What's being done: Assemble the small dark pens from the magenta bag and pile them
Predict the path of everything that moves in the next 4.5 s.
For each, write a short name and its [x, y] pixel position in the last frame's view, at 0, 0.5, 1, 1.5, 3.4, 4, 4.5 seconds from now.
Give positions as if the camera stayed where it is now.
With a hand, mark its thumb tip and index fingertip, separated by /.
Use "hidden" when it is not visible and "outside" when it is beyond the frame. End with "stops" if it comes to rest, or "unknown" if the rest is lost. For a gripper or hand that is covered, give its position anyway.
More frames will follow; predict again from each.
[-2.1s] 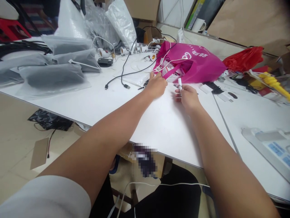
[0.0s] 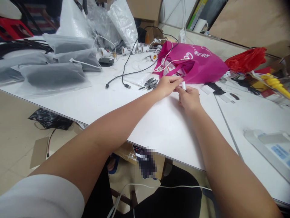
short silver-white pen tube: [184, 86] [183, 87] [185, 87] [184, 88] [195, 84] [193, 85] [189, 85]
left hand: [182, 80]/[184, 82] [180, 80]/[182, 82] [181, 81]/[184, 80] [179, 81]/[182, 81] [178, 82]/[182, 81] [179, 82]/[174, 87] [180, 77]/[173, 87]
right hand: [174, 85]/[174, 91] [177, 88]/[181, 96] [177, 88]/[181, 95] [178, 89]/[182, 96] [179, 83]/[186, 88] [180, 88]/[183, 88] [173, 86]/[179, 89]

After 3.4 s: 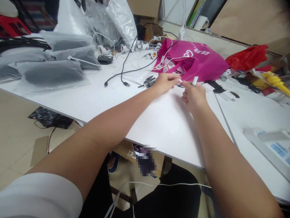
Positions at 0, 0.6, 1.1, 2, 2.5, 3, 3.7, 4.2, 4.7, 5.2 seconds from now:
short silver-white pen tube: [195, 81] [193, 82] [189, 82] [189, 83] [179, 80] [179, 86] [179, 90] [178, 90] [178, 91] [181, 91]
left hand: [177, 80]/[182, 79] [178, 79]/[174, 85] [180, 75]/[172, 85] [181, 83]/[182, 80] [181, 72]/[179, 70] [186, 72]/[184, 72] [186, 77]/[189, 76] [187, 74]/[187, 80] [184, 75]/[184, 78] [154, 70]/[157, 74]
right hand: [178, 81]/[186, 86] [179, 86]/[182, 86] [172, 84]/[179, 87] [174, 84]/[178, 87] [171, 79]/[172, 85] [170, 78]/[177, 83] [175, 73]/[178, 80] [177, 72]/[179, 80] [179, 71]/[180, 79] [185, 77]/[185, 80]

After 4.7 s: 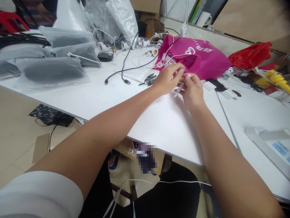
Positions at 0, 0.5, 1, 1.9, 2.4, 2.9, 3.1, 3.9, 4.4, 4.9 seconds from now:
short silver-white pen tube: [179, 89] [183, 89] [183, 90] [183, 92] [184, 91] [186, 87] [192, 81] [194, 81] [180, 84] [180, 83]
thin black pen refill: hidden hidden hidden hidden hidden [181, 83] [180, 82] [178, 71] [177, 63] [184, 66]
left hand: [185, 73]/[185, 75] [155, 68]/[158, 72] [157, 85]/[160, 86] [161, 94]/[162, 89] [165, 97]/[166, 93] [175, 90]/[176, 88] [177, 88]/[176, 87] [181, 81]/[186, 79] [177, 57]/[177, 50] [181, 66]/[183, 60]
right hand: [181, 68]/[182, 77] [186, 74]/[186, 78] [183, 73]/[185, 78] [182, 75]/[184, 80] [186, 78]/[187, 80] [185, 72]/[184, 81] [180, 73]/[185, 83] [182, 69]/[188, 81] [177, 71]/[176, 83] [175, 69]/[178, 83]

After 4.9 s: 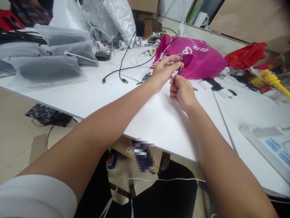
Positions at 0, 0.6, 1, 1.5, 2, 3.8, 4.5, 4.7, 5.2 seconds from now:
short silver-white pen tube: [177, 82] [180, 82] [179, 83] [179, 84] [178, 85] [185, 80] [188, 81] stops
thin black pen refill: [180, 65] [181, 71] [180, 72] [185, 71] [183, 75] [188, 69] [193, 70] stops
left hand: [178, 65]/[180, 60] [186, 62]/[183, 71] [185, 60]/[186, 64] [188, 53]/[192, 63] [184, 50]/[189, 56] [193, 60]/[187, 67] [156, 65]/[149, 69] [152, 65]/[148, 69] [160, 69]/[158, 73]
right hand: [172, 68]/[175, 82] [173, 70]/[178, 81] [170, 72]/[178, 83] [171, 70]/[182, 83] [162, 85]/[176, 86] [167, 77]/[183, 82] [172, 74]/[186, 81] stops

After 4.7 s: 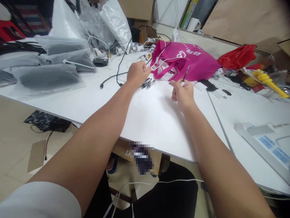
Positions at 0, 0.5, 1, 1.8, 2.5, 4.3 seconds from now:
short silver-white pen tube: [183, 84] [182, 83] [180, 84] [175, 85] [176, 86] [187, 83]
thin black pen refill: [186, 73] [185, 73] [187, 72] [176, 73] hidden hidden
grey pen barrel with silver tip: hidden hidden [175, 54] [174, 60] [179, 64] [199, 70]
left hand: [148, 69]/[144, 73] [156, 72]/[155, 77] [175, 55]/[178, 59] [175, 52]/[173, 57] [184, 57]/[183, 58] [189, 85]/[188, 91]
right hand: [167, 78]/[180, 84] [167, 77]/[179, 83] [178, 69]/[181, 84] [171, 68]/[173, 84] [173, 68]/[173, 85] [192, 65]/[187, 79]

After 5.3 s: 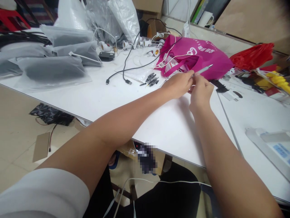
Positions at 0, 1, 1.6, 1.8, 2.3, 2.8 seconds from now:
grey pen barrel with silver tip: [203, 70] [197, 81] [195, 80] [195, 82] [192, 79] [194, 77]
left hand: [194, 78]/[194, 84] [194, 82]/[193, 85] [193, 81]/[189, 85] [193, 82]/[190, 85] [192, 80]/[188, 87] [193, 79]/[191, 87]
right hand: [196, 72]/[194, 81] [205, 67]/[199, 82] [199, 67]/[196, 81] [202, 67]/[196, 82] [202, 65]/[193, 78] [196, 67]/[193, 78]

